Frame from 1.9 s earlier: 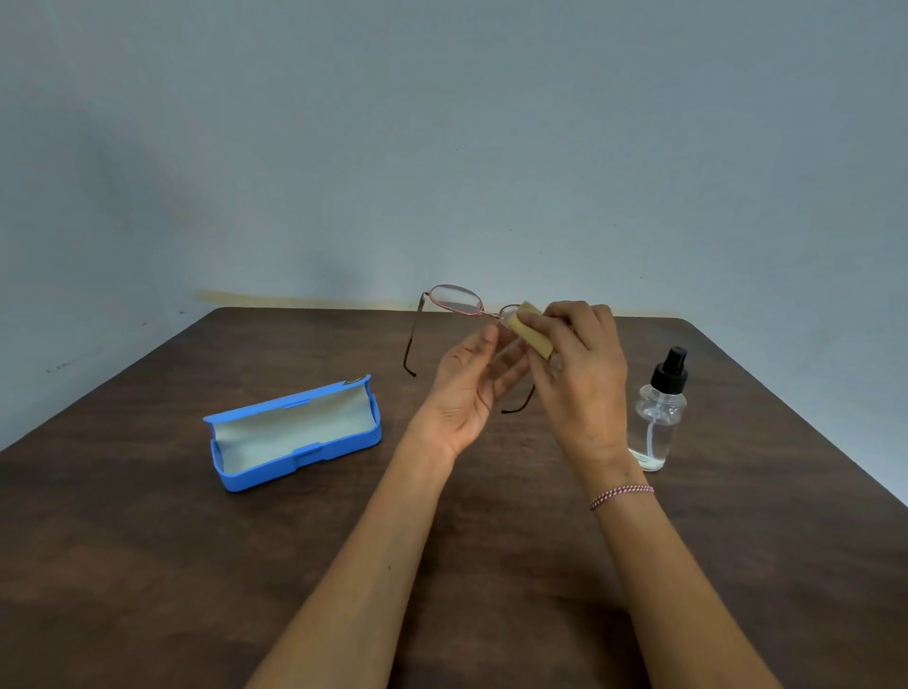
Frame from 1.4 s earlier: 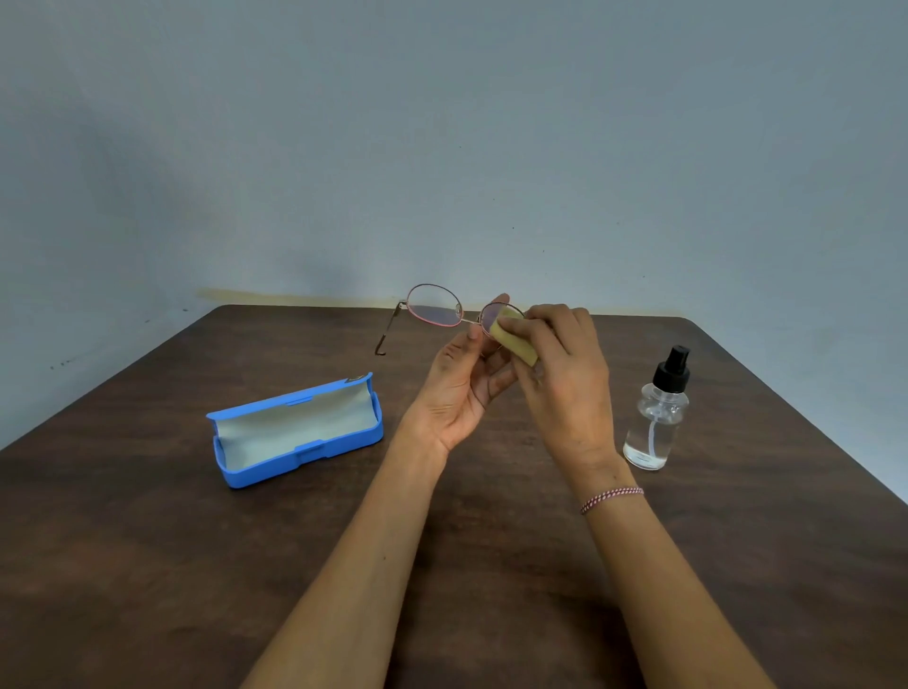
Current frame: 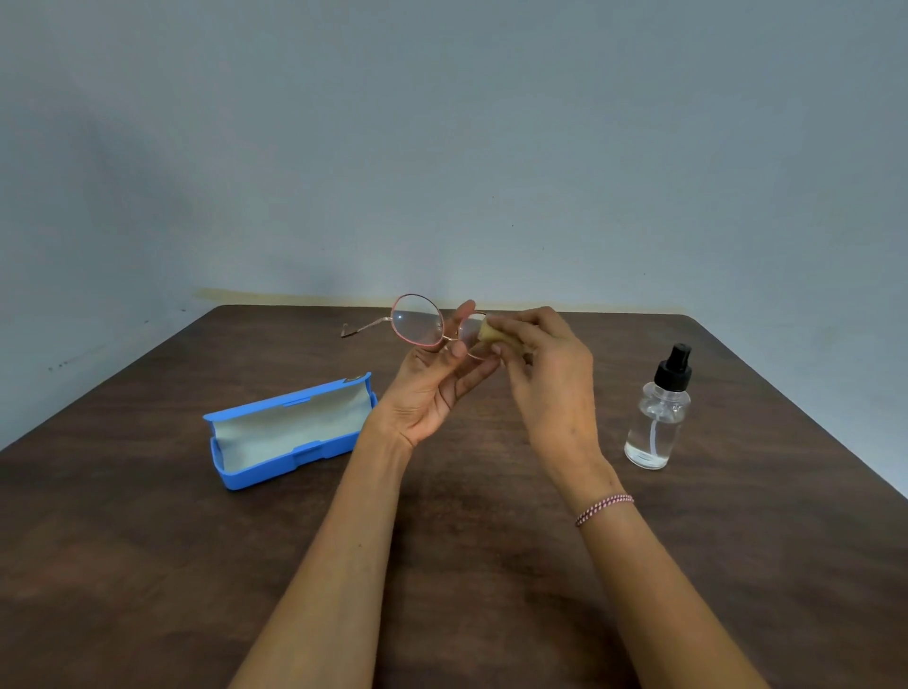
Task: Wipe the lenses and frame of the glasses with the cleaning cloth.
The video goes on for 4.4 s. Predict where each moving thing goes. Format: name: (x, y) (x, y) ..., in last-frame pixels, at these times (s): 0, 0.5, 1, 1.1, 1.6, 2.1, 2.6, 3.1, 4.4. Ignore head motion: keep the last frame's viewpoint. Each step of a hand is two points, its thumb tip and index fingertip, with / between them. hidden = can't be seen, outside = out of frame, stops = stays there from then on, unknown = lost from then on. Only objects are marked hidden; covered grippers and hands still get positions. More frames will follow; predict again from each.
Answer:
round pink wire-frame glasses: (450, 338) (435, 335) (441, 337) (447, 337) (450, 342) (458, 342) (428, 323) (432, 323) (430, 333)
yellow cleaning cloth: (495, 332) (480, 333) (477, 329) (474, 332) (467, 337) (493, 326) (463, 340) (478, 326) (461, 338)
left hand: (475, 344)/(481, 304) (459, 342)/(470, 301) (462, 342)/(479, 307) (468, 344)/(484, 311) (473, 356)/(486, 323) (480, 349)/(490, 309) (454, 328)/(459, 295) (457, 324)/(468, 288) (452, 334)/(463, 297)
right hand: (501, 342)/(489, 311) (486, 346)/(478, 318) (492, 344)/(482, 315) (491, 344)/(476, 314) (499, 350)/(468, 326) (511, 339)/(494, 314) (475, 353)/(471, 336) (488, 339)/(484, 317) (471, 354)/(465, 330)

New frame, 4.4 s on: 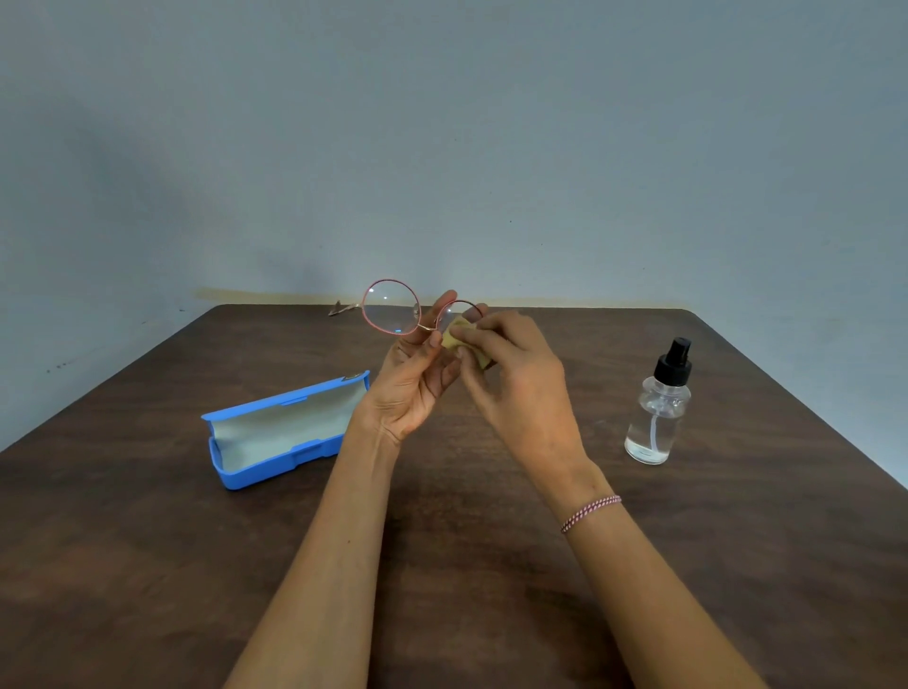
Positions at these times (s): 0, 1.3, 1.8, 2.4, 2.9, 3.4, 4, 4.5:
round pink wire-frame glasses: (427, 328) (408, 315) (419, 305) (466, 321) (466, 343) (452, 338) (464, 334) (484, 346)
yellow cleaning cloth: (458, 334) (473, 320) (481, 326) (514, 330) (505, 344) (529, 338) (527, 343) (538, 346)
left hand: (449, 329)/(460, 292) (439, 319)/(450, 282) (439, 312)/(461, 283) (470, 329)/(497, 330) (469, 324)/(494, 354) (478, 338)/(486, 340) (493, 348)/(501, 331) (519, 369)/(511, 332)
right hand: (469, 349)/(462, 326) (481, 333)/(480, 301) (480, 339)/(485, 309) (528, 339)/(523, 316) (513, 359)/(506, 338) (530, 345)/(533, 334) (518, 347)/(516, 340) (529, 342)/(533, 344)

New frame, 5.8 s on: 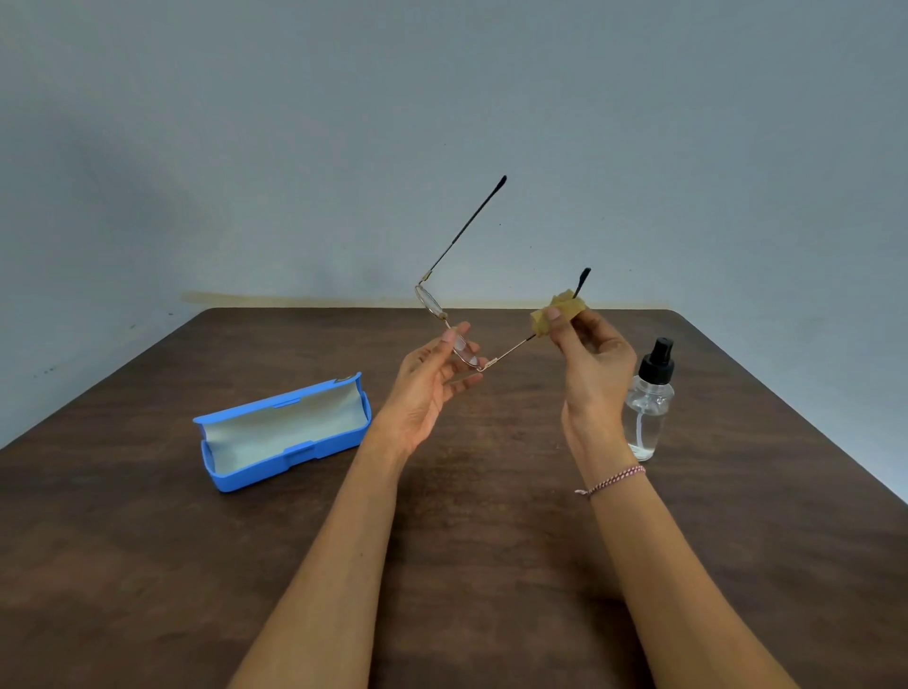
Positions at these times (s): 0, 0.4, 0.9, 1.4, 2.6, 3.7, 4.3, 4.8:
round pink wire-frame glasses: (450, 325) (447, 320) (436, 325) (451, 319) (441, 325) (453, 351) (456, 349) (473, 375)
yellow cleaning cloth: (558, 313) (524, 333) (544, 307) (534, 325) (556, 312) (575, 283) (570, 290) (478, 337)
left hand: (457, 334)/(476, 332) (452, 335)/(469, 331) (431, 330)/(454, 328) (468, 342)/(472, 324) (447, 337)/(460, 324) (430, 330)/(434, 313) (434, 339)/(428, 318) (464, 379)/(443, 351)
right hand: (551, 312)/(558, 304) (515, 334)/(521, 327) (534, 307)/(554, 294) (523, 327)/(532, 319) (544, 311)/(554, 305) (575, 285)/(586, 257) (582, 294)/(576, 252) (478, 341)/(480, 317)

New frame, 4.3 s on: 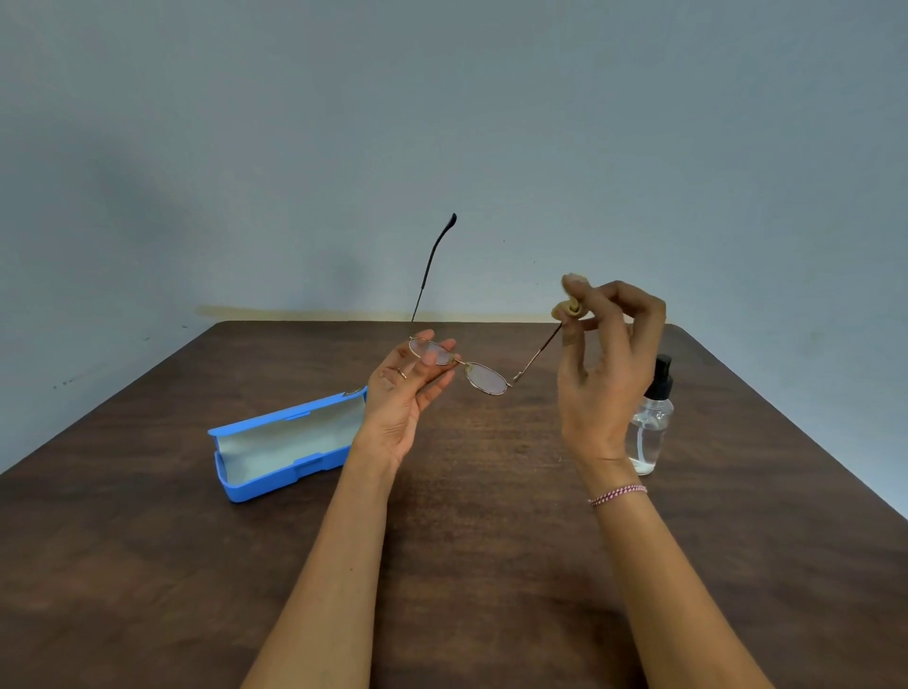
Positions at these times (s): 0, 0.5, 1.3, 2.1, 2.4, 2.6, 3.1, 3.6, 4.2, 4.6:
round pink wire-frame glasses: (461, 364) (477, 390) (463, 382) (480, 388) (472, 387) (475, 388) (474, 389) stops
yellow cleaning cloth: (570, 310) (483, 353) (455, 353) (457, 350) (445, 352) (451, 350) (456, 348) (460, 345) (496, 322) (519, 316)
left hand: (440, 355)/(434, 334) (469, 393)/(448, 366) (468, 385)/(443, 363) (479, 391)/(466, 365) (470, 384)/(463, 361) (471, 385)/(462, 360) (474, 388)/(464, 365) (474, 389)/(466, 365) (484, 400)/(469, 375) (485, 401)/(464, 372)
right hand: (582, 313)/(575, 274) (482, 357)/(484, 334) (460, 356)/(457, 347) (457, 348)/(461, 342) (442, 355)/(449, 343) (443, 355)/(453, 342) (444, 351)/(454, 344) (448, 349)/(459, 343) (483, 324)/(490, 322) (507, 322)/(509, 314)

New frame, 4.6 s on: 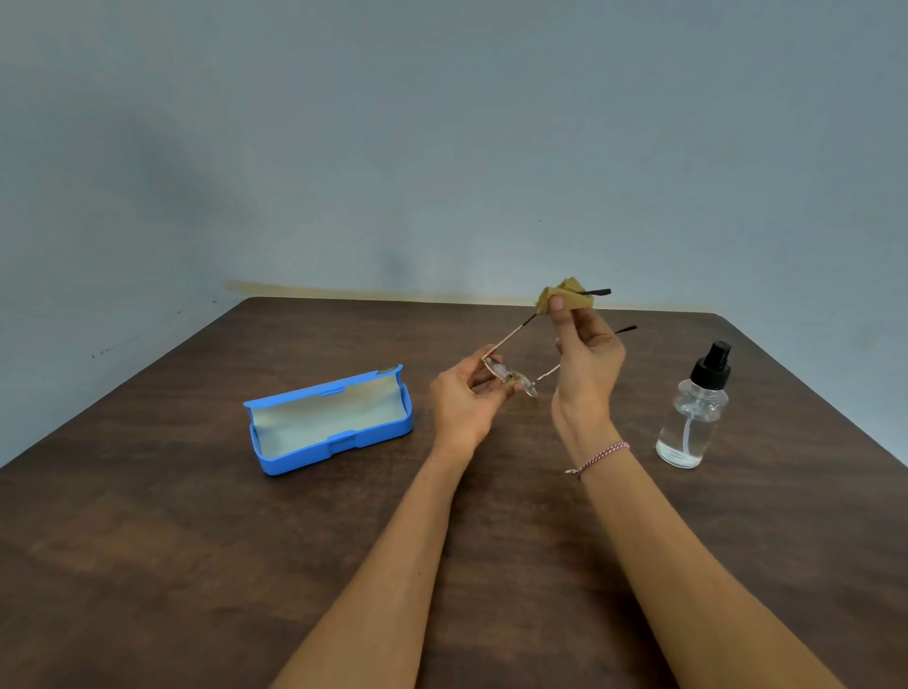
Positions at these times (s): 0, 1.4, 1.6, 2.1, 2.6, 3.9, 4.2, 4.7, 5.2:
round pink wire-frame glasses: (514, 378) (512, 368) (511, 362) (514, 369) (513, 373) (508, 367) (507, 362) (509, 367) (498, 360)
yellow cleaning cloth: (565, 297) (495, 334) (516, 316) (510, 323) (585, 285) (556, 296) (519, 315) (536, 305) (526, 437)
left hand: (522, 385)/(500, 354) (509, 370)/(495, 341) (514, 373)/(489, 335) (515, 373)/(496, 340) (522, 382)/(494, 347) (514, 379)/(484, 340) (511, 373)/(482, 336) (515, 375)/(489, 342) (502, 365)/(474, 339)
right hand: (551, 303)/(553, 294) (480, 341)/(494, 342) (501, 322)/(510, 326) (491, 333)/(504, 340) (568, 288)/(569, 288) (539, 302)/(540, 300) (501, 324)/(511, 334) (516, 314)/(522, 310) (528, 451)/(525, 432)

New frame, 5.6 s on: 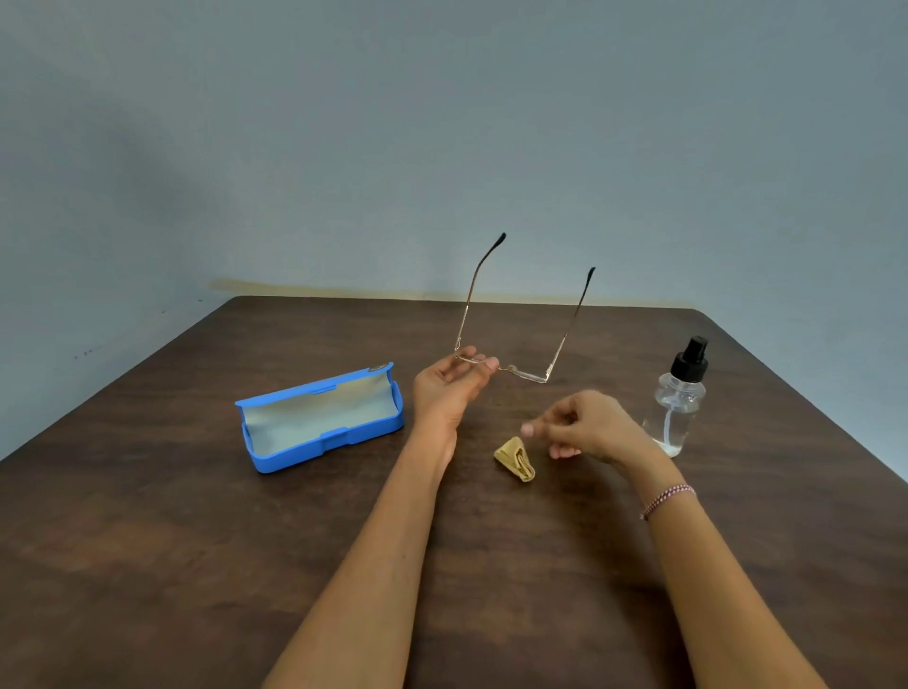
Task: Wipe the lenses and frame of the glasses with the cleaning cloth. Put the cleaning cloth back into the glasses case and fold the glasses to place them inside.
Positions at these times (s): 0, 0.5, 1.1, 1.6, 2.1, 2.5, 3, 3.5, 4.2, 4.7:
round pink wire-frame glasses: (504, 368) (517, 376) (517, 394) (520, 401) stops
yellow cleaning cloth: (515, 459) (515, 459) (515, 459) (515, 459) (515, 459) (515, 459) (515, 454) (506, 422) (462, 418) (440, 414)
left hand: (495, 368)/(478, 355) (498, 366)/(491, 361) (485, 362)/(462, 367) (462, 369)/(470, 403) (464, 394)/(463, 394) (459, 398)/(454, 386) (509, 452)/(506, 439) (506, 437)/(495, 408) (452, 409)/(455, 414) (420, 396)/(427, 408)
right hand: (519, 429)/(532, 433) (565, 380)/(572, 366) (566, 390)/(565, 385) (579, 393)/(566, 396) (582, 398)/(565, 406) (590, 428)/(579, 404) (515, 462)/(527, 448) (512, 412)/(526, 399) (470, 409)/(473, 409) (445, 413)/(438, 432)

